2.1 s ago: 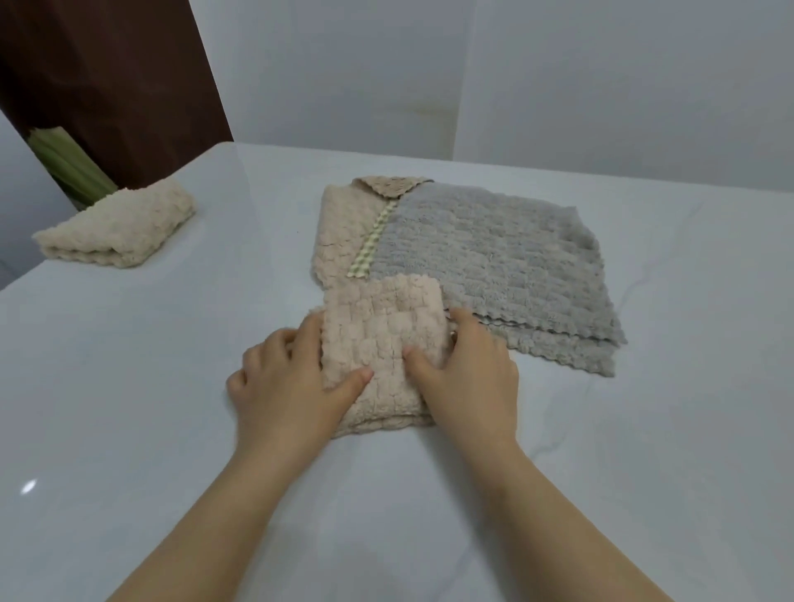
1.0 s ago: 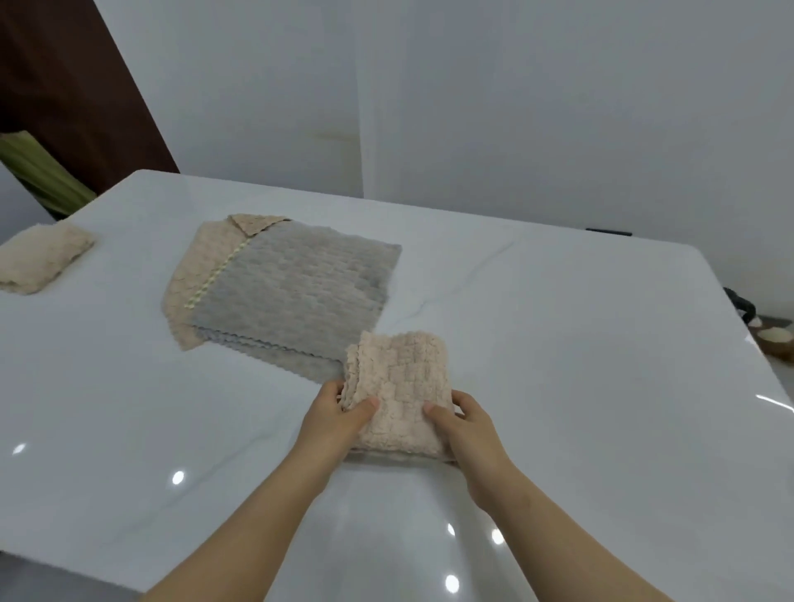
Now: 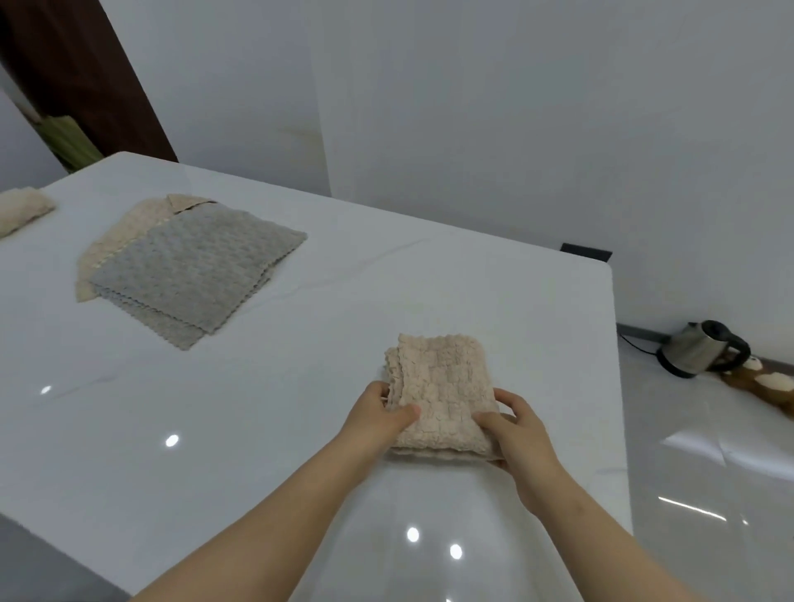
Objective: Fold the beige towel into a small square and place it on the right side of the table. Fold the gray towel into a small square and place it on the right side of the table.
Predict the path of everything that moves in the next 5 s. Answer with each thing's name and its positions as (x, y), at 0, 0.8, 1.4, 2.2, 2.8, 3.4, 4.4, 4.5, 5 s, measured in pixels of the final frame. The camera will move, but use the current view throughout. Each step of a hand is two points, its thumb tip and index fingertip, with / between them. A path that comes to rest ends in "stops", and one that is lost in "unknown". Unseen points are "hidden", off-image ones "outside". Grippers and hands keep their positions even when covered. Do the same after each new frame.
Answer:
beige textured towel: (442, 395) (553, 388) (557, 371) stops
left hand: (419, 401)/(397, 387) (536, 396)/(514, 372) (433, 372)/(433, 362) (133, 330)/(152, 327) (98, 282)/(119, 286) (105, 291)/(124, 278) (102, 275)/(110, 278) (98, 271)/(108, 274) (107, 265)/(117, 259)
right hand: (475, 413)/(478, 389) (606, 399)/(607, 379) (480, 373)/(473, 360) (181, 343)/(183, 337) (128, 301)/(122, 302) (151, 305)/(164, 293) (146, 299)/(156, 291) (160, 302)/(164, 290) (161, 298)/(168, 283)

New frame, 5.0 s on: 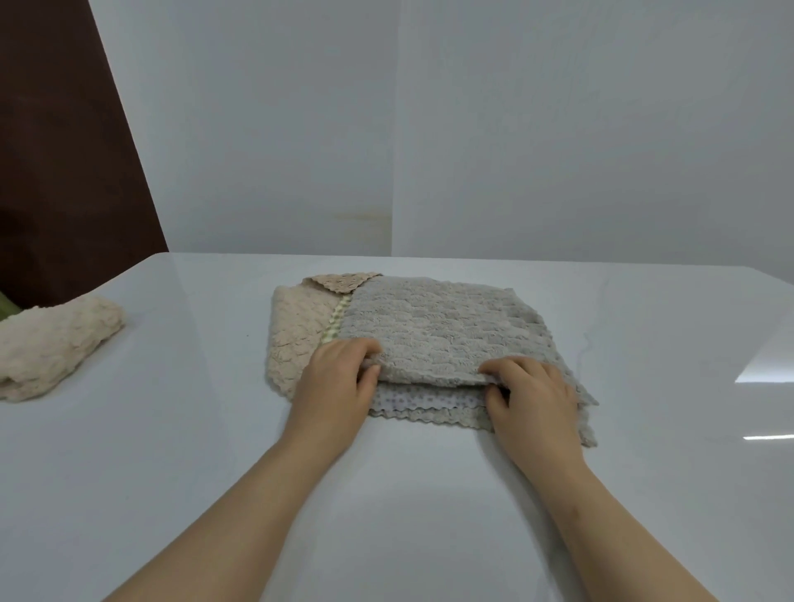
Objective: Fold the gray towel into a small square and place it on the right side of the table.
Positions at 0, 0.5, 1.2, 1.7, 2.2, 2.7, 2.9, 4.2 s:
gray textured towel: (449, 331) (453, 316) (436, 324) (433, 368) (438, 484) (419, 573) (413, 529) (416, 491)
left hand: (374, 357)/(379, 347) (372, 309)/(383, 311) (336, 331)/(346, 330) (312, 417)/(327, 430) outside (204, 598)/(213, 584) (234, 489)/(239, 472) (271, 428)/(270, 418)
right hand: (494, 380)/(478, 360) (521, 370)/(504, 353) (515, 363)/(501, 350) (543, 449)/(527, 449) outside outside (590, 541)/(586, 555) (531, 431)/(530, 438)

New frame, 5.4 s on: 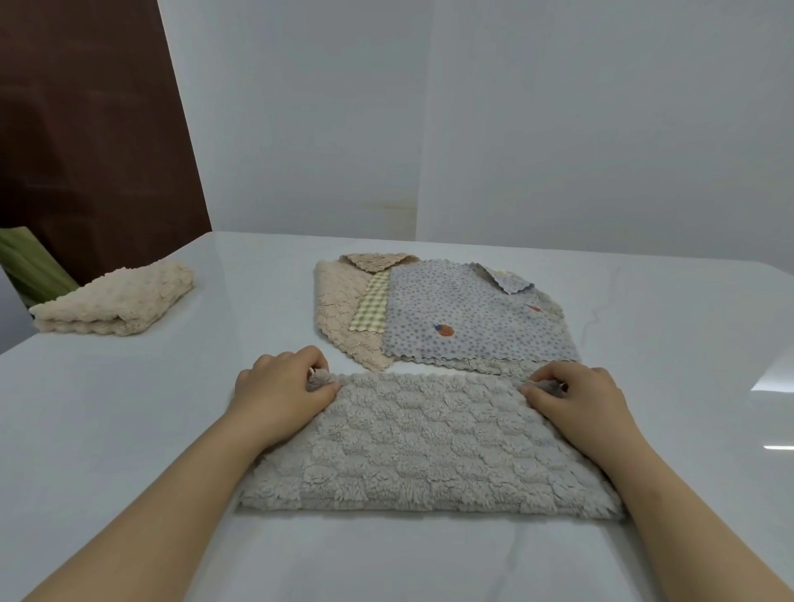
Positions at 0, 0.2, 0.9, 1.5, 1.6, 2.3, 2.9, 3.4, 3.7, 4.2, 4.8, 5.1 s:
gray textured towel: (429, 442) (433, 435) (427, 402) (428, 413) (432, 409) (446, 406) (444, 410) (382, 413) (377, 411) (364, 416) (366, 424) (368, 414)
left hand: (341, 368)/(327, 369) (341, 360)/(329, 359) (302, 328)/(303, 319) (314, 362)/(327, 339) (318, 360)/(331, 337) (437, 419)/(434, 372) (434, 426)/(418, 365) (317, 312)/(317, 298) (344, 366)/(352, 366) (311, 368)/(283, 374) (349, 394)/(345, 360) (355, 400)/(294, 386)
right hand: (517, 383)/(526, 390) (526, 368)/(528, 373) (543, 344)/(556, 343) (527, 376)/(551, 392) (536, 362)/(554, 375) (544, 377)/(552, 337) (531, 369)/(541, 374) (384, 330)/(384, 341) (403, 328)/(400, 359) (374, 379)/(390, 397) (375, 400)/(374, 364) (395, 391)/(425, 376)

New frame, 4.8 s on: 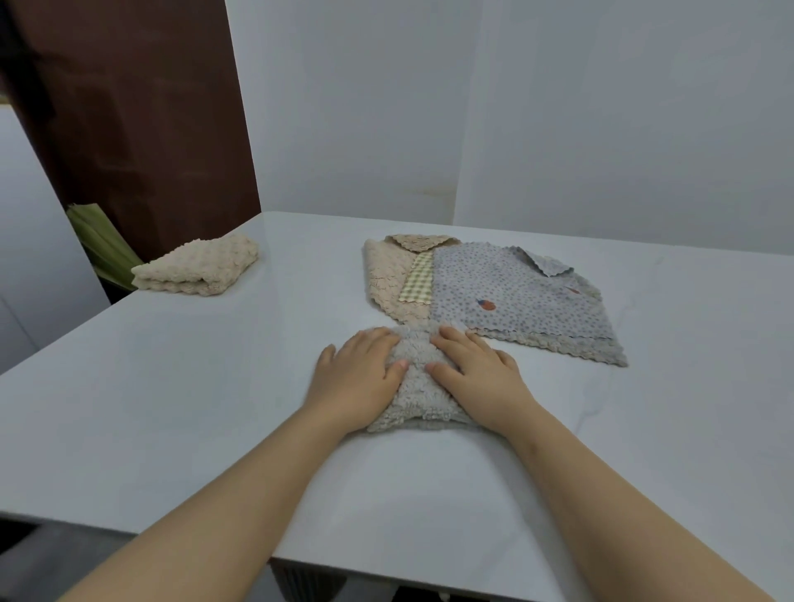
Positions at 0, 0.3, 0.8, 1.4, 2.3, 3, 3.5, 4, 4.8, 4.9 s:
gray textured towel: (417, 379) (418, 372) (428, 378) (685, 408) outside outside outside outside (694, 249) (679, 249)
left hand: (404, 351)/(399, 324) (409, 357)/(354, 343) (410, 346)/(388, 364) (669, 364)/(652, 375) outside outside outside outside (723, 232)/(714, 239) (707, 233)/(698, 239)
right hand: (427, 357)/(424, 329) (444, 352)/(469, 343) (452, 348)/(489, 358) (751, 389)/(732, 383) outside outside outside outside (707, 224)/(700, 219) (693, 223)/(685, 219)

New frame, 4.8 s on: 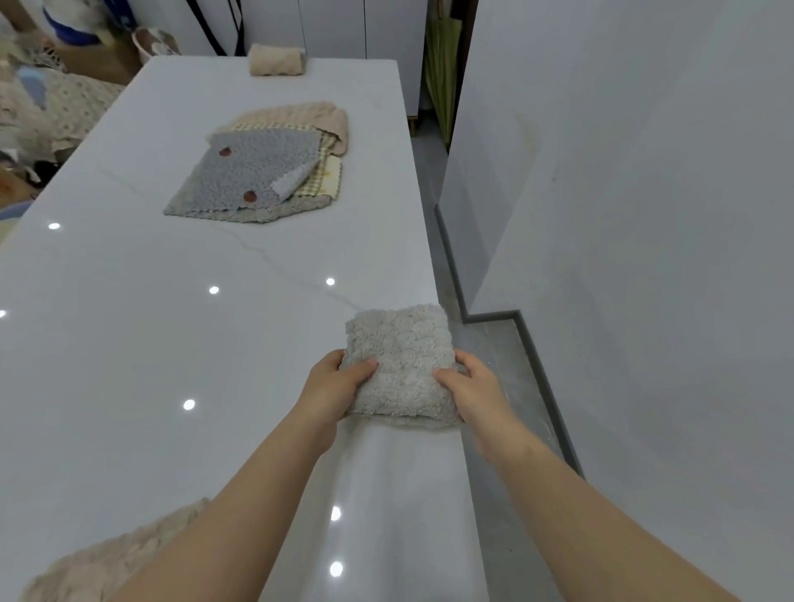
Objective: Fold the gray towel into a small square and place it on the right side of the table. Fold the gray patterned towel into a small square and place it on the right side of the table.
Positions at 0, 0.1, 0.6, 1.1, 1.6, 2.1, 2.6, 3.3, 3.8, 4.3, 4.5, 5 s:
gray textured towel: (401, 365) (401, 348) (399, 323) (401, 319) (396, 323) stops
left hand: (374, 356)/(372, 352) (377, 339)/(373, 335) (374, 317)/(357, 300) (369, 322)/(356, 298) (397, 438)/(401, 409) outside/(238, 578) outside outside outside (91, 167)/(121, 167) (141, 144)/(170, 139) (194, 155)/(213, 158)
right hand: (432, 366)/(434, 350) (433, 347)/(435, 332) (431, 323)/(433, 305) (451, 333)/(458, 321) (453, 456)/(463, 427) outside outside outside outside (103, 179)/(132, 179) (149, 166)/(175, 164) (178, 179)/(192, 183)

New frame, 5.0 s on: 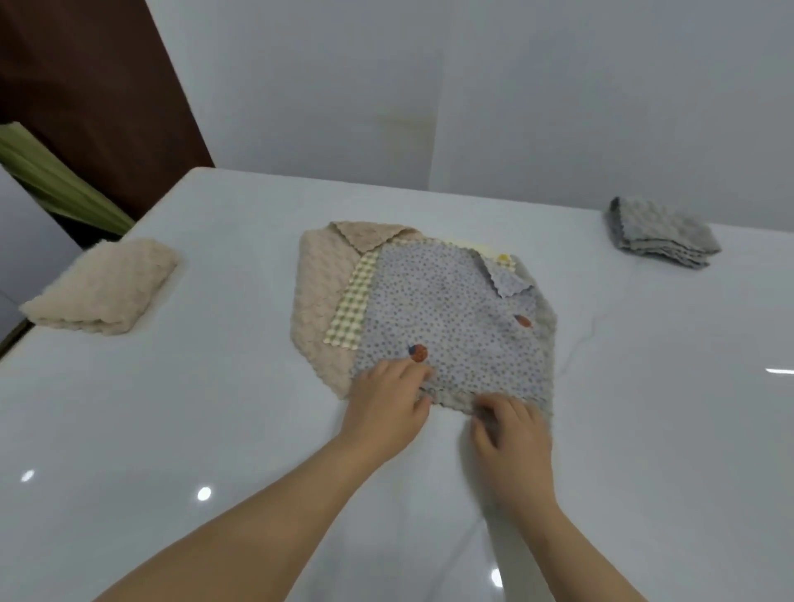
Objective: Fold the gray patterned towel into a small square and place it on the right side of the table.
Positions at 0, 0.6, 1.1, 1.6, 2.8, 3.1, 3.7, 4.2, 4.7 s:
gray patterned towel: (452, 320) (452, 320) (452, 320) (453, 320) (455, 319) (457, 327) (423, 354) (430, 335) (414, 439)
left hand: (429, 390)/(431, 367) (413, 406)/(426, 390) (429, 383)/(424, 374) (423, 374)/(424, 373) (403, 349)/(408, 359) (412, 363)/(412, 373) (399, 470)/(400, 418) (362, 385)/(367, 395) (375, 448)/(362, 481)
right hand: (475, 419)/(471, 405) (466, 429)/(462, 408) (480, 408)/(481, 378) (483, 402)/(478, 386) (479, 405)/(469, 393) (477, 407)/(469, 398) (455, 414)/(450, 389) (478, 396)/(472, 401) (447, 476)/(457, 486)

